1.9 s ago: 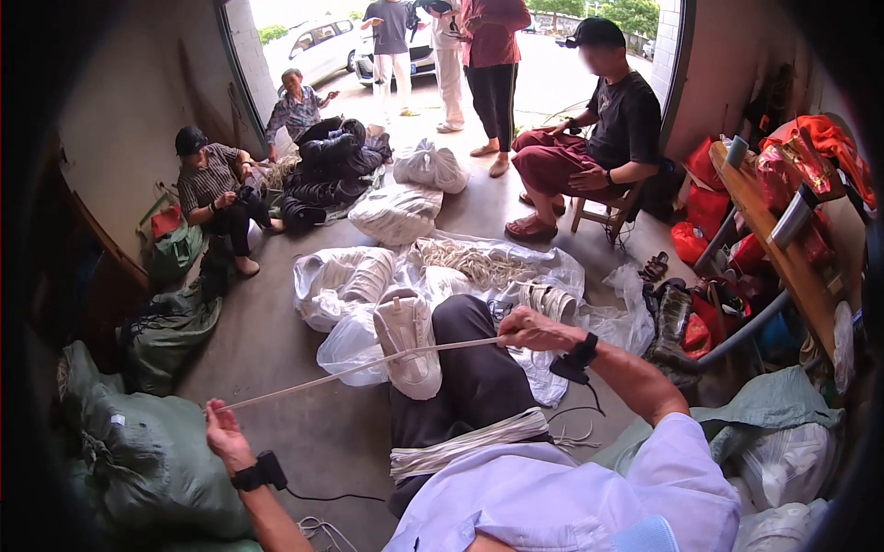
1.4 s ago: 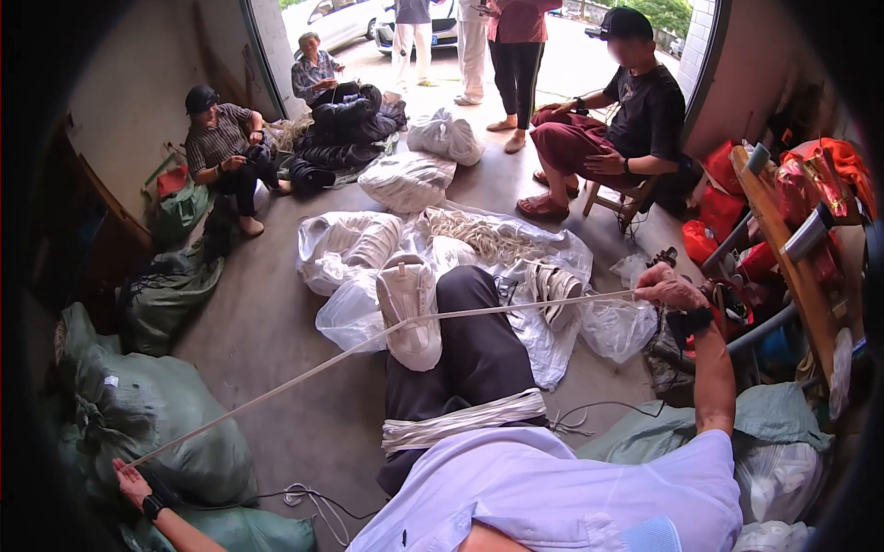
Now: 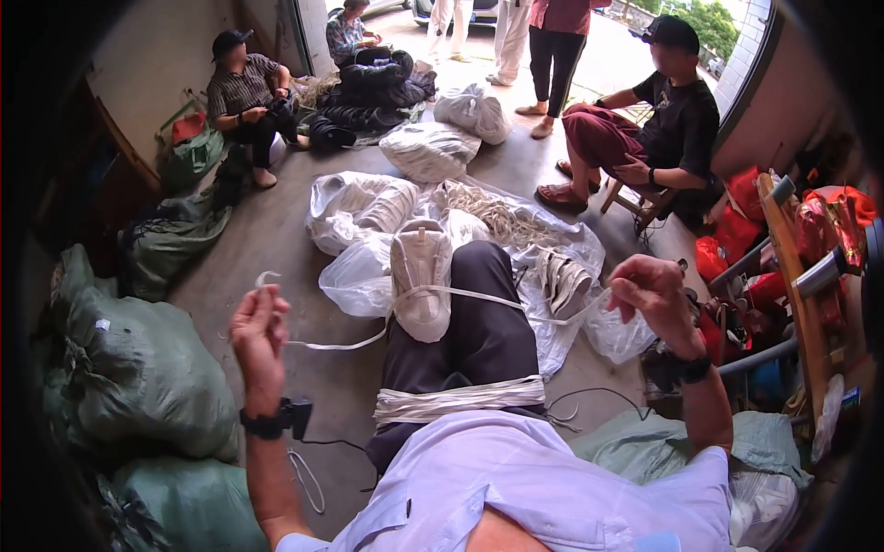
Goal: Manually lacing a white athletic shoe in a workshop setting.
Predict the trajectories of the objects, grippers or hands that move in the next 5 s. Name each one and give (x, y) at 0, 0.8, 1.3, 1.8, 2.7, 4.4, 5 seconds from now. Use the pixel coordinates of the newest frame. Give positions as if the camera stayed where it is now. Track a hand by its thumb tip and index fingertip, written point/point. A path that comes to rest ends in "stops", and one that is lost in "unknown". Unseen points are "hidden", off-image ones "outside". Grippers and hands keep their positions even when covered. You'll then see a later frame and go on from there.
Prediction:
flat white shoelace: (420, 290) (444, 291) (445, 289) (447, 289) (447, 290) (460, 292) (458, 292)
left hand: (263, 293)/(273, 285) (439, 338)/(451, 334) (418, 335)/(423, 321) (414, 338)/(417, 314) (440, 359)/(446, 336) (453, 339)/(459, 351) (440, 325)/(452, 328)
right hand: (616, 282)/(611, 283) (455, 307)/(458, 325) (473, 313)/(476, 331) (454, 322)/(451, 351) (461, 333)/(460, 343) (460, 331)/(456, 329) (463, 323)/(459, 325)

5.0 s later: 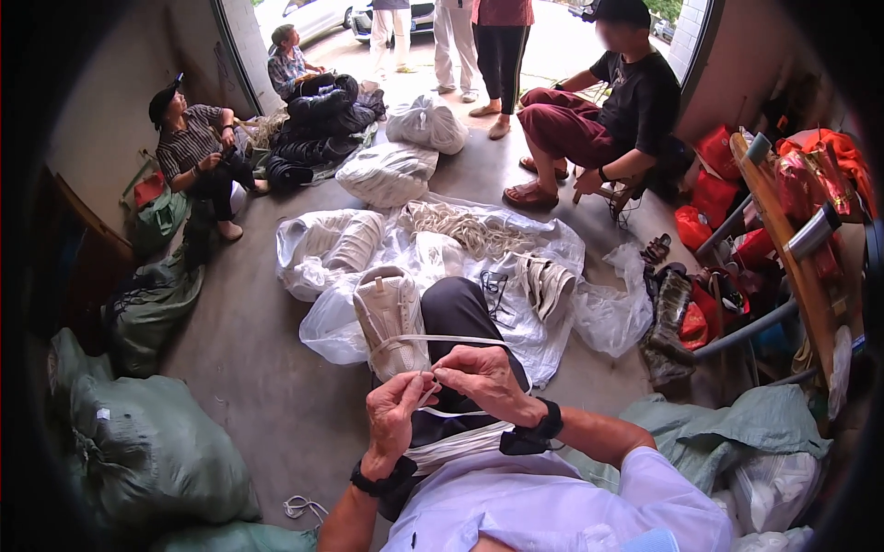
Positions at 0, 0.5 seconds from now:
left hand: (417, 376)/(430, 375) (435, 382)/(440, 389)

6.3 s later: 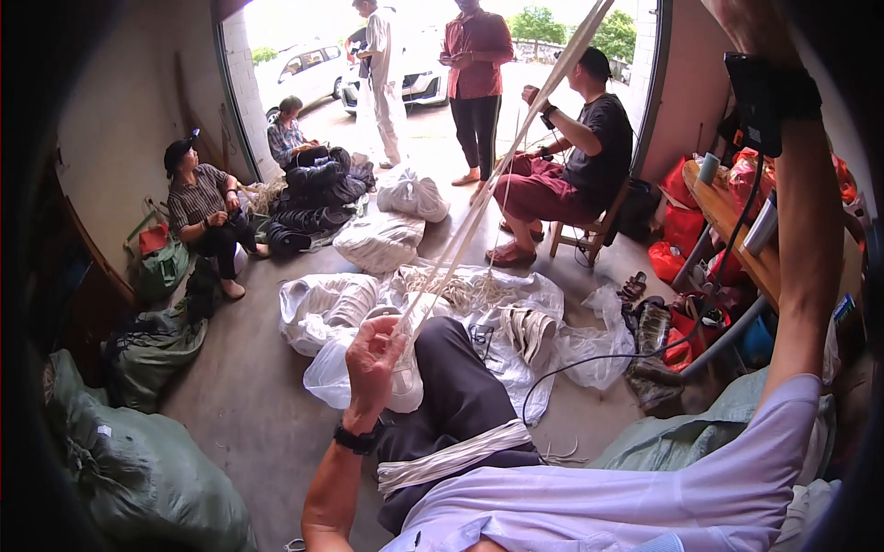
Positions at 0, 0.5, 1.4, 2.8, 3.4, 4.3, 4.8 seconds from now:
white athletic shoe: (403, 377) (403, 377) (403, 377) (393, 340) (390, 346) (397, 343) (392, 353)
flat white shoelace: (477, 207) (468, 338) (415, 366) (403, 379) (400, 369) (404, 381) (420, 389)
left hand: (396, 336)/(393, 330) (298, 350)/(308, 343) (280, 447)/(283, 457) (392, 375)/(361, 340) (395, 378)/(390, 351) stops

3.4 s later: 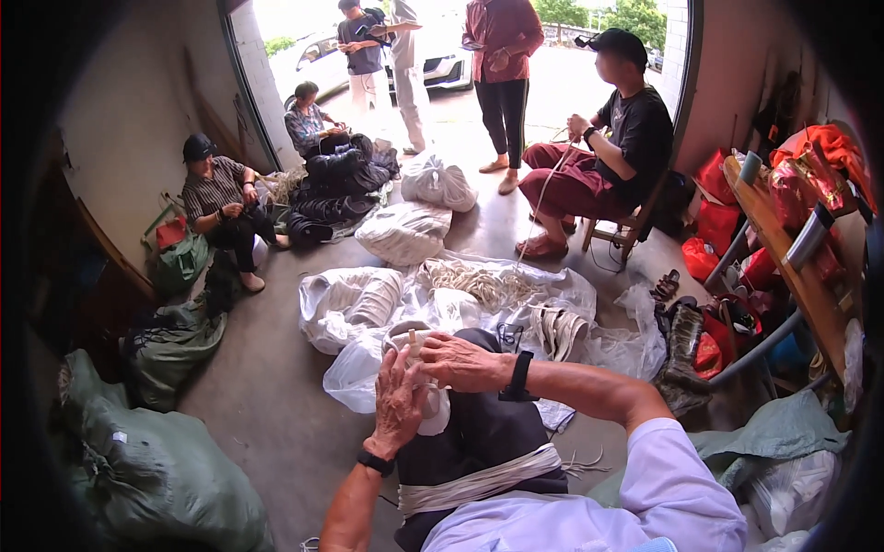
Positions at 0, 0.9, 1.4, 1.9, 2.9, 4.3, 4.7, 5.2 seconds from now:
flat white shoelace: (430, 381) (433, 391) (450, 398) (452, 387) (449, 403) (401, 378) (335, 390) (310, 392)
left hand: (424, 389)/(419, 361) (425, 389)/(419, 367) (425, 384)/(420, 364) (428, 389)/(426, 365) (430, 388)/(426, 364) (233, 352)/(233, 345) (93, 373)/(95, 366) unknown
right hand: (435, 382)/(420, 373) (430, 383)/(431, 377) (432, 380)/(431, 369) (424, 349)/(434, 348) (437, 375)/(442, 371) (485, 364)/(485, 358) (450, 382)/(459, 377) (439, 394)/(427, 370)

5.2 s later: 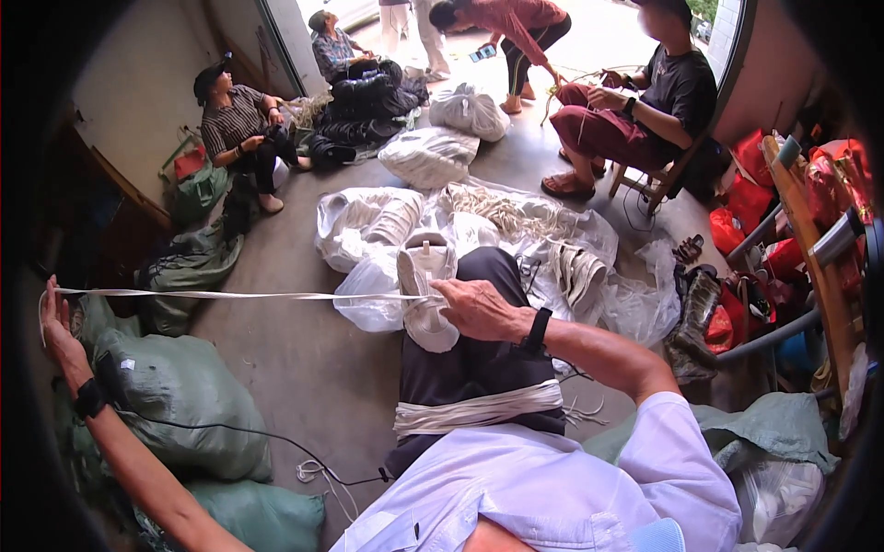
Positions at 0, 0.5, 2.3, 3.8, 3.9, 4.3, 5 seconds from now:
flat white shoelace: (318, 295) (384, 343) (413, 301) (432, 299) (432, 300) (442, 297) (442, 291)
left hand: (53, 277)/(62, 272) (181, 301)/(192, 293) (207, 440)/(205, 432) (248, 387)/(250, 381) (258, 375)/(259, 369) (350, 337)/(348, 330) (377, 321)/(382, 324)
right hand: (451, 312)/(441, 285) (484, 374)/(509, 370) (550, 364)/(533, 352) (518, 335)/(508, 325) (514, 336)/(503, 326) (494, 352)/(485, 342) (485, 342)/(477, 336)

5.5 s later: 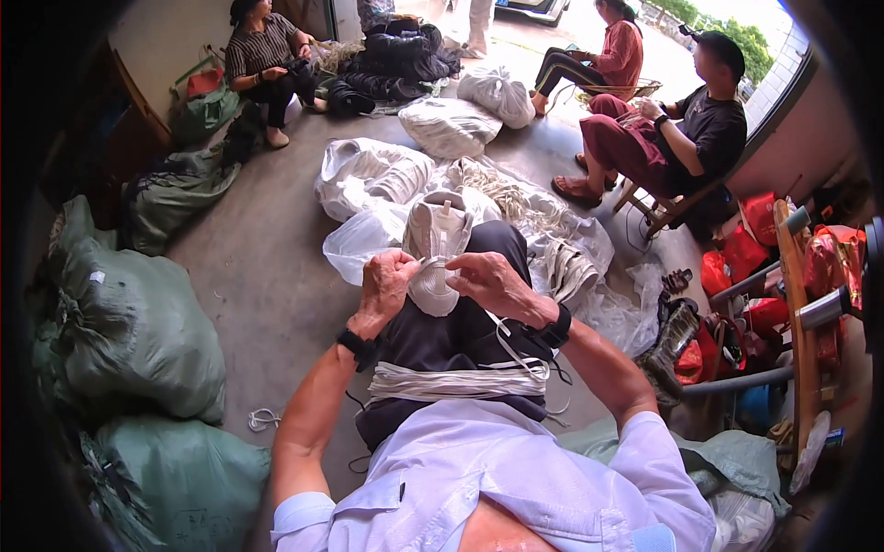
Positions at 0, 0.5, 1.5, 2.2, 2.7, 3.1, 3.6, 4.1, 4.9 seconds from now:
flat white shoelace: (437, 262) (441, 260) (473, 301) (503, 340) (457, 260) (459, 258) (467, 290) (456, 254) (479, 253)
left hand: (416, 263)/(413, 268) (419, 255)/(415, 259) (423, 261)/(417, 249) (427, 265)/(422, 255) (424, 260)/(418, 253) (421, 265)/(422, 257) (417, 260)/(424, 255) (424, 256)/(425, 252) (427, 259)/(439, 249)
right hand: (450, 284)/(451, 271) (451, 273)/(452, 261) (429, 258)/(422, 255) (424, 262)/(430, 257) (546, 195)/(543, 191) (549, 226)/(550, 224) (452, 258)/(446, 249) (579, 204)/(573, 198) (647, 222)/(648, 227)

